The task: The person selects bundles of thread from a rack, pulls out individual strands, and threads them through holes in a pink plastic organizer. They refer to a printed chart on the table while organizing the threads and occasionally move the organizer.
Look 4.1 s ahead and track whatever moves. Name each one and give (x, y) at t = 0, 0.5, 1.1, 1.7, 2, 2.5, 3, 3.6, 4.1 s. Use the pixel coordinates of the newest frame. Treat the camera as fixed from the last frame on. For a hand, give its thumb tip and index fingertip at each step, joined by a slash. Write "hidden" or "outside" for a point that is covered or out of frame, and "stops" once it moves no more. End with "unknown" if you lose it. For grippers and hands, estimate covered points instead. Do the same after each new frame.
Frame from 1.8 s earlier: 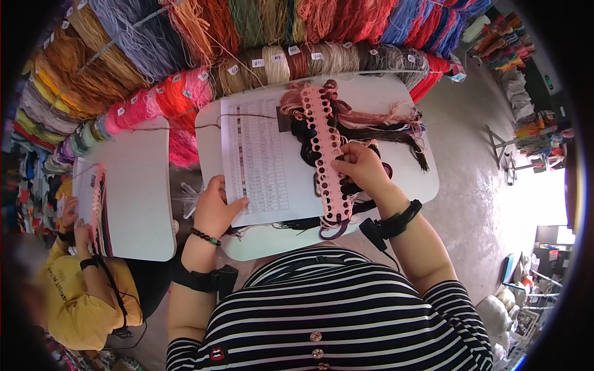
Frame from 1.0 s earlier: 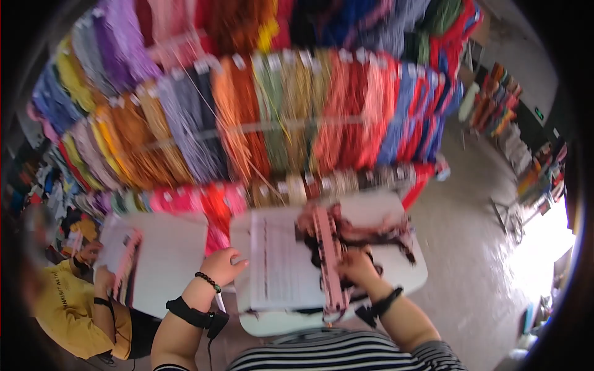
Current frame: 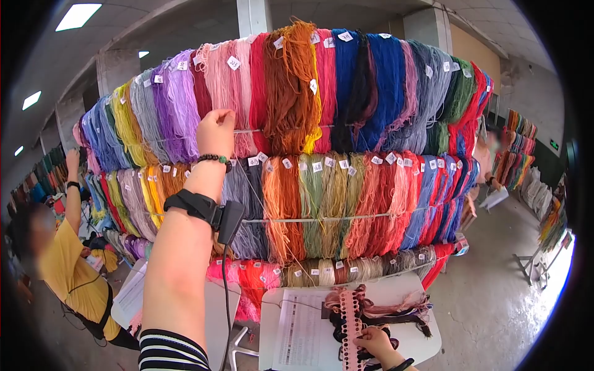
pink thread strand: hidden hidden (230, 98) (204, 201) (220, 327) (275, 360) (326, 332) (445, 314) (347, 328)
left hand: (229, 112)/(227, 112) (222, 95)/(222, 97) (230, 93)/(230, 96) (188, 215)/(188, 216) (197, 333)/(197, 337) (264, 360)/(264, 361) (289, 340)/(291, 342) (315, 343)/(318, 340) (341, 328)/(341, 323)
right hand: (355, 341)/(360, 337) (356, 341)/(360, 337) (355, 342)/(360, 337) (358, 340)/(361, 337) (356, 340)/(362, 333) (332, 339)/(325, 331) (364, 324)/(355, 325) (501, 273)/(499, 268) (351, 328)/(350, 332)

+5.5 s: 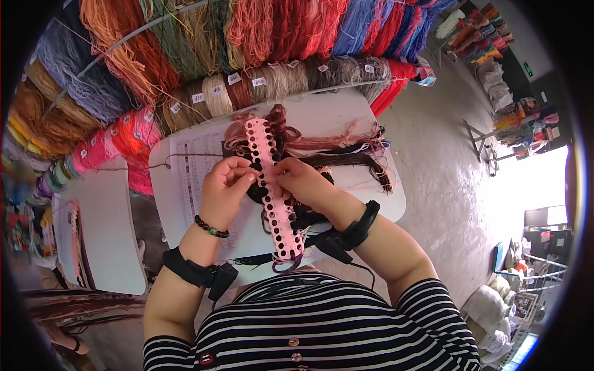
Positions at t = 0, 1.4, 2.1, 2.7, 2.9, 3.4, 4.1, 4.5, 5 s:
pink plastic thread organizer with threads: (272, 188) (232, 209) (262, 198) (265, 200) (268, 200) (275, 196) (273, 198) (273, 198) (285, 192)
printed paper chart: (197, 181) (197, 181) (197, 181) (193, 231) (193, 232) (200, 227) (203, 223) (205, 221) (208, 218)
pink thread strand: (265, 178) (186, 198) (206, 176) (204, 165) stops
left hand: (251, 176)/(248, 163) (97, 201)/(117, 194) (130, 222)/(128, 209) (186, 259)/(171, 230) (191, 267)/(177, 239) (205, 274)/(195, 244) (207, 268)/(199, 238) (204, 267)/(199, 237) (210, 266)/(203, 235)
right hand: (277, 179)/(275, 177) (247, 199)/(259, 191) (275, 191)/(283, 195) (279, 192)/(287, 196) (281, 192)/(288, 196) (288, 186)/(291, 192) (284, 193)/(289, 197) (284, 192)/(290, 196) (296, 186)/(302, 189)

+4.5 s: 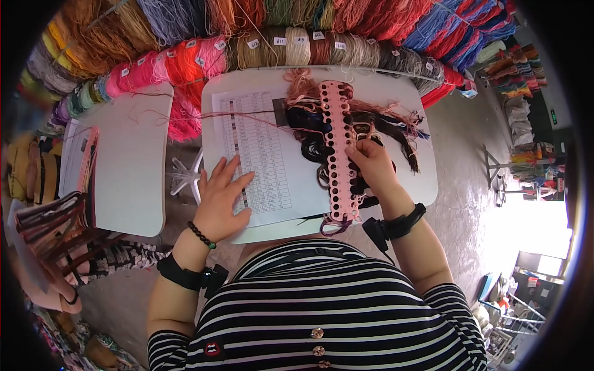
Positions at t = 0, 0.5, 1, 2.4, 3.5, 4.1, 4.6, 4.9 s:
pink plastic thread organizer with threads: (340, 150) (352, 147) (368, 147) stops
printed paper chart: (265, 158) (268, 156) (314, 152) (310, 146) stops
dark mauve thread strand: hidden hidden hidden hidden hidden (407, 153) (368, 150) (366, 152)
left hand: (247, 210)/(250, 175) (253, 210)/(255, 174) (294, 208)/(293, 172) (292, 206)/(290, 173) (288, 205)/(295, 170) (299, 200)/(302, 164) (352, 153)/(350, 150) (361, 155)/(354, 142)
right hand: (347, 148)/(350, 155) (361, 145)/(363, 151) (379, 145)/(381, 148) unknown

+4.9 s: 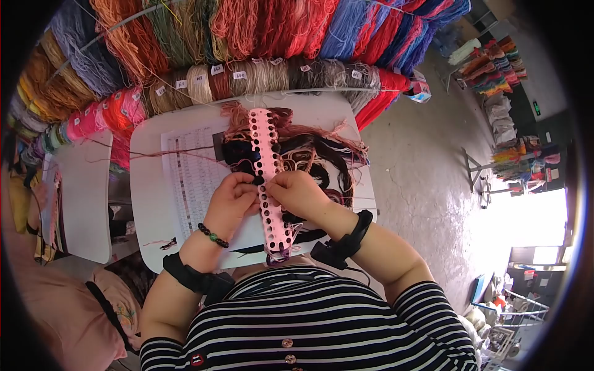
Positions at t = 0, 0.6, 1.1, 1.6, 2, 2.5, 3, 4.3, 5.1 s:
dark mauve thread strand: (263, 188) (259, 189) (266, 188) (174, 182) (169, 191) stops
left hand: (254, 192)/(252, 179) (247, 190)/(245, 173) (254, 190)/(257, 169) (83, 186)/(89, 179) (172, 235)/(170, 229) (186, 236)/(180, 231) (192, 240)/(179, 231) stops
right hand: (270, 187)/(273, 194) (268, 188)/(271, 186) (271, 185)/(269, 183) (266, 189)/(267, 183) (262, 191)/(265, 184) (261, 199)/(267, 189) (260, 202)/(266, 189) unknown

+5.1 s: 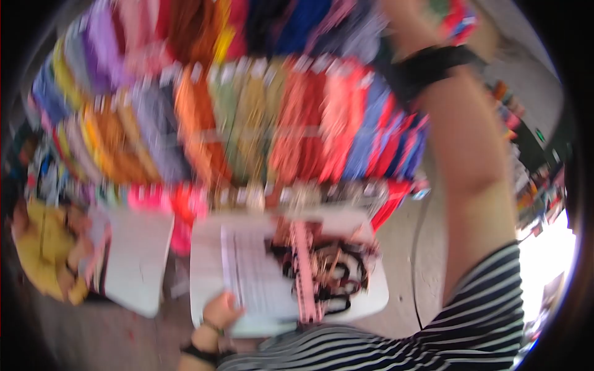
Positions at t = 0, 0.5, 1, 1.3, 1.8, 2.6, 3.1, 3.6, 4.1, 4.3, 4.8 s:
light lilac-pink thread strand: hidden hidden hidden hidden (312, 279) (305, 277) (308, 277) (257, 274) (234, 276) stops
left hand: (246, 310)/(232, 301) (244, 307)/(233, 300) (238, 301)/(234, 298) (234, 299)/(234, 298) (258, 285)/(262, 285) (300, 283)/(297, 273) (299, 281)/(299, 269) (198, 255)/(207, 253) (211, 298)/(210, 290) (228, 307)/(223, 294) (236, 289)/(219, 269)
right hand: outside (431, 246)/(427, 239) (480, 283)/(482, 280) (377, 269)/(374, 263) (316, 278)/(312, 278) (306, 281)/(309, 282) (311, 279)/(308, 278) (306, 280)/(306, 278) (303, 281)/(305, 279) (301, 283)/(305, 282) (302, 275)/(314, 259)

